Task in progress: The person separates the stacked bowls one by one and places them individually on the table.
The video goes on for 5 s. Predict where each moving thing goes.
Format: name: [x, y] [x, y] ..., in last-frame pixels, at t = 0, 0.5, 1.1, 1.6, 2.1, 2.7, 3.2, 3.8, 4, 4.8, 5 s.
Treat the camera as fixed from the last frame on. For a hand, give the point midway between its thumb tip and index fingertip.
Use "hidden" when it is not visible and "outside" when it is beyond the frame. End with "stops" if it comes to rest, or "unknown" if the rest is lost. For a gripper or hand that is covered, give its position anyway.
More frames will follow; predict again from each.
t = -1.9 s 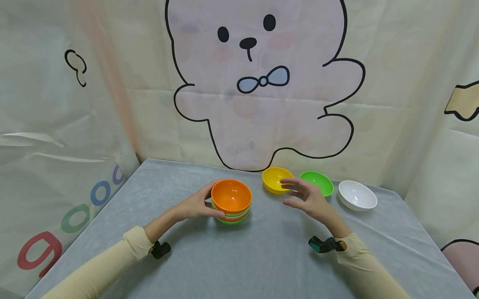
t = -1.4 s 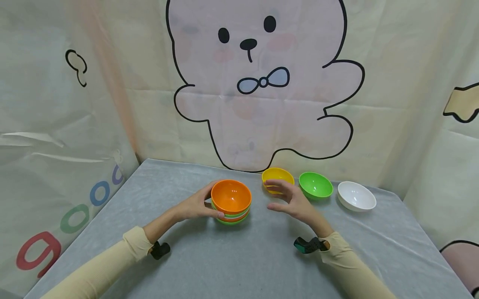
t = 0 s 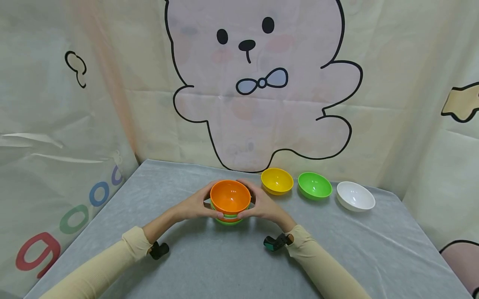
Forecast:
orange plastic bowl: [230, 197] [230, 198] [231, 197] [237, 189] [257, 182] [272, 190] [282, 195] [301, 204] [310, 207] [348, 208] [361, 210]
right hand: [238, 197] [236, 197] [237, 196] [243, 189] [262, 182] [278, 190] [290, 195] [308, 204] [318, 207] [356, 211] [369, 212]

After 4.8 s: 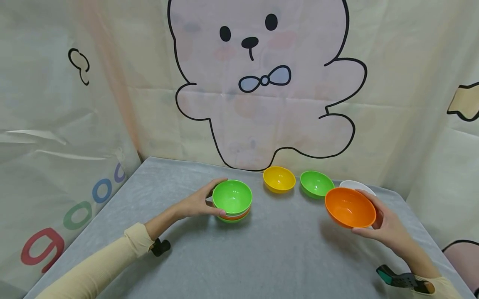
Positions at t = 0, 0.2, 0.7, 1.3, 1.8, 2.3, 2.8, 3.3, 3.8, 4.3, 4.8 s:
orange plastic bowl: [350, 208] [363, 209] [391, 211] [410, 213] [408, 211] [404, 209] [400, 208] stops
right hand: [359, 210] [372, 211] [401, 213] [418, 213] [419, 213] [416, 211] [411, 211] unknown

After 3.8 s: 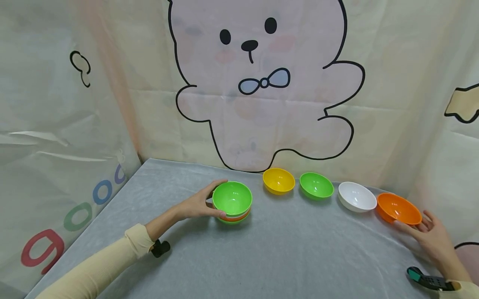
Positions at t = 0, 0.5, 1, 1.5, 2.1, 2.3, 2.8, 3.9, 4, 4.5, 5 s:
right hand: [421, 216] [428, 216] [440, 213] [424, 202] [397, 195] [386, 196] [355, 193] [300, 189] [296, 190] [278, 191] [262, 194]

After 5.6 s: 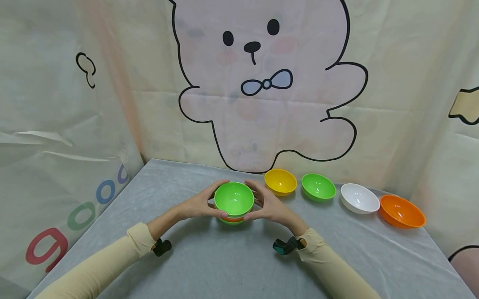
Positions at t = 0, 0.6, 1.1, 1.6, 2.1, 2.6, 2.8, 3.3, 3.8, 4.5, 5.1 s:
green plastic bowl: [234, 199] [234, 199] [234, 199] [235, 198] [237, 194] [247, 186] [252, 185] [261, 189] [269, 195] [280, 201] [290, 203]
right hand: [247, 198] [241, 199] [240, 199] [239, 199] [242, 194] [252, 186] [256, 186] [267, 190] [275, 195] [288, 201] [298, 204]

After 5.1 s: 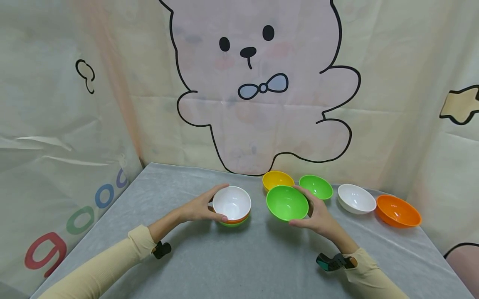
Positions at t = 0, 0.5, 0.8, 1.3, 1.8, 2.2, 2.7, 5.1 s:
green plastic bowl: [287, 203] [303, 207] [314, 209] [342, 212] [365, 222] [380, 229] [406, 242] [418, 252]
right hand: [295, 204] [310, 208] [322, 211] [351, 215] [374, 223] [390, 230] [416, 240] [414, 211]

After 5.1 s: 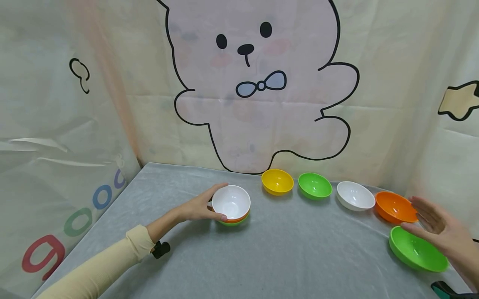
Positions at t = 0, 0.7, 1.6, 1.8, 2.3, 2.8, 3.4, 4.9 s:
right hand: [413, 208] [367, 198] [314, 188] [305, 189] [287, 192] [278, 189] [263, 187] [236, 201]

